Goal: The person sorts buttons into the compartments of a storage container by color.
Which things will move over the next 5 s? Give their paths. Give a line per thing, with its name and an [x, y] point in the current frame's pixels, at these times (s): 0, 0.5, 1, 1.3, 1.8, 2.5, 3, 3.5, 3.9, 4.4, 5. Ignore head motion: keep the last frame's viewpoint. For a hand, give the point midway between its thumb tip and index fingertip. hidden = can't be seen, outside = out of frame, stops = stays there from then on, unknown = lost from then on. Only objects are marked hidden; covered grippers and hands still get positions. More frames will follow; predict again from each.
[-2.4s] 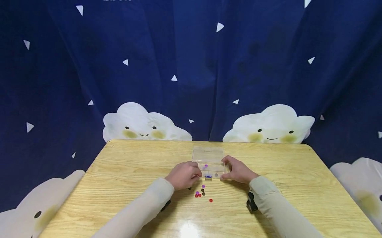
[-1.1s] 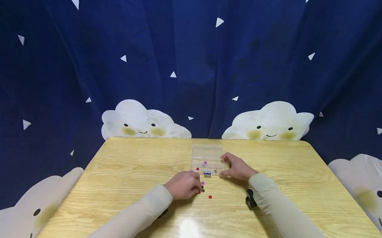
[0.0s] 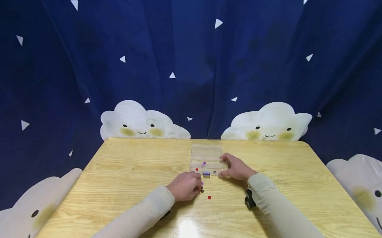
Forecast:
red button: hidden hidden hidden hidden [185, 174] [177, 165] [180, 161] [187, 160] [191, 161] [195, 163] [198, 166]
left hand: [199, 192] [200, 191] [199, 190] [196, 184] [186, 174] [179, 165] [182, 161] [189, 161] [192, 162] [197, 164] [199, 166]

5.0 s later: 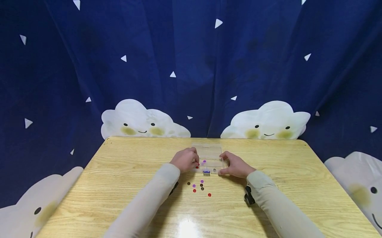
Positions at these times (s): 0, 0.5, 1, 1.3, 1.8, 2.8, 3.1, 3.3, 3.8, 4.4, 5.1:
left hand: [200, 165] [201, 165] [201, 165] [200, 164] [194, 168] [198, 184] [200, 187] [201, 187] stops

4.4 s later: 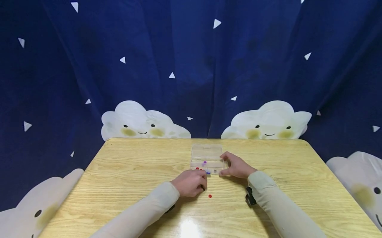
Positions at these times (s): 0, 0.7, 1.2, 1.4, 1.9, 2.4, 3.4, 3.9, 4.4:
dark brown button: hidden hidden hidden hidden hidden hidden [195, 169] [198, 163] [201, 162]
left hand: [205, 189] [204, 189] [204, 189] [204, 190] [202, 184] [199, 181] [197, 169] [199, 163] [203, 162]

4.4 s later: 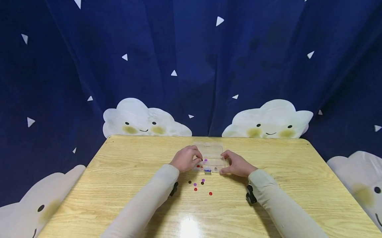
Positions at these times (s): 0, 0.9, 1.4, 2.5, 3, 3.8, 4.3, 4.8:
dark brown button: [202, 160] [212, 161] [215, 165] hidden [212, 167] stops
left hand: [204, 160] [214, 161] [217, 164] [217, 163] [209, 163] [198, 173] [194, 180] [192, 181]

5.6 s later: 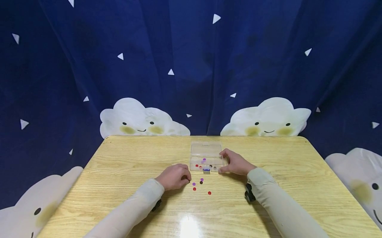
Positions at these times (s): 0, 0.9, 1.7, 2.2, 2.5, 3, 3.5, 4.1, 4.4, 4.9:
dark brown button: [189, 182] [188, 181] [185, 174] [184, 167] [188, 163] [196, 159] [205, 158] [214, 161] [215, 163] [215, 164]
left hand: [191, 181] [190, 181] [187, 175] [186, 167] [190, 164] [197, 159] [204, 158] [214, 160] [216, 162] [216, 164]

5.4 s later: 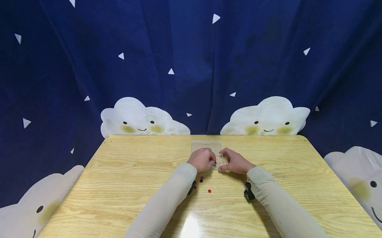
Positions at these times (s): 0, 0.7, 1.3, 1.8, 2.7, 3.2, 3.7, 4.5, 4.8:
purple button: [194, 182] [194, 182] [194, 182] [194, 182] [194, 182] [195, 183] [194, 183] [189, 179] [188, 177]
left hand: [216, 162] [214, 162] [201, 169] [197, 179] [197, 183] [196, 183] [195, 183] [190, 179] [189, 178]

